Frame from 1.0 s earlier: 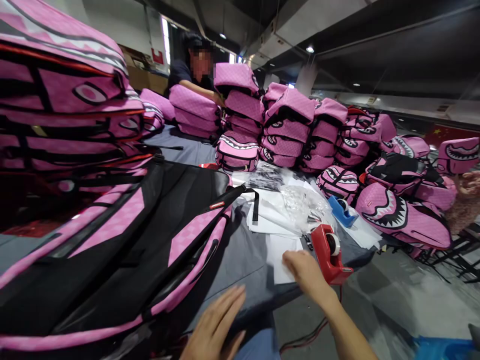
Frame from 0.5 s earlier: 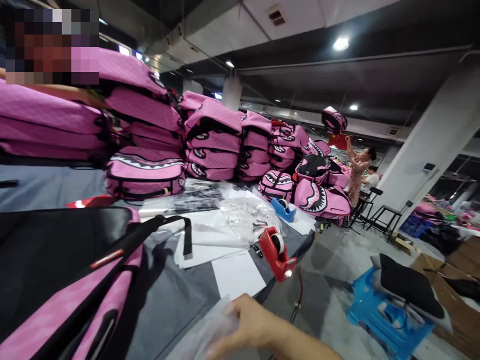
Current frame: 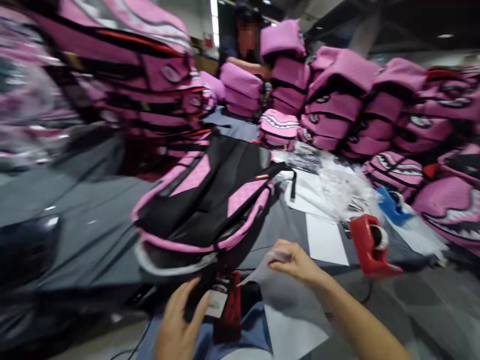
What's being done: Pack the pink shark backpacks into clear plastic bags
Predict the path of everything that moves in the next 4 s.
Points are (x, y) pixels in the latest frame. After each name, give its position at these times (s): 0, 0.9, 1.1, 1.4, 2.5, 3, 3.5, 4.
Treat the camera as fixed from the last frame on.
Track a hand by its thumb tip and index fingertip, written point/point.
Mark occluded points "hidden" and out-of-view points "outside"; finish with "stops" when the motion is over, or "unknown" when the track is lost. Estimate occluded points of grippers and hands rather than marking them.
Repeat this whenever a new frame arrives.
white tissue paper sheet: (289, 305) (252, 273) (247, 278) (248, 286) (218, 301) (216, 301) (226, 295) (225, 304)
right hand: (265, 266)/(270, 269) (228, 248)/(244, 254) (222, 253)/(241, 257) (228, 257)/(230, 255) (210, 261)/(210, 257) (217, 274)/(211, 267) (226, 252)/(224, 259) (221, 255)/(224, 263)

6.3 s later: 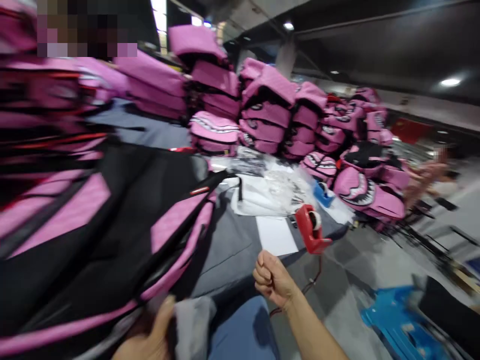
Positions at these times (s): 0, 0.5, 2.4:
pink and black shark backpack: (105, 240) (105, 240) (170, 247)
left hand: (177, 289)/(173, 297) (174, 294)/(178, 293) (52, 279)/(39, 271)
right hand: (261, 252)/(264, 263) (167, 294)/(174, 295) unknown

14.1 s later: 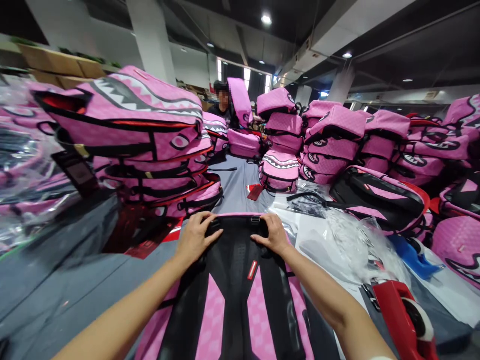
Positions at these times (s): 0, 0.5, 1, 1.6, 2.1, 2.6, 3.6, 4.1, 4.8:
pink and black shark backpack: (234, 298) (234, 313) (231, 292) (234, 290) (218, 283) (227, 289) (239, 299) (236, 264) (237, 273)
clear plastic bag: hidden hidden hidden (314, 224) (314, 224) (314, 224) (314, 224) (304, 220) (299, 215)
left hand: (219, 228)/(217, 217) (227, 242)/(224, 235) (248, 245)/(237, 230) (245, 240)/(244, 227) (251, 320)/(248, 320) (241, 288)/(248, 283) (248, 285)/(247, 257) (249, 278)/(253, 250) (252, 274)/(254, 248)
right hand: (251, 235)/(257, 218) (248, 246)/(255, 231) (257, 224)/(253, 218) (257, 228)/(253, 220) (218, 283)/(216, 270) outside/(225, 353) (258, 252)/(255, 247) (286, 214)/(287, 215) (296, 195)/(294, 198)

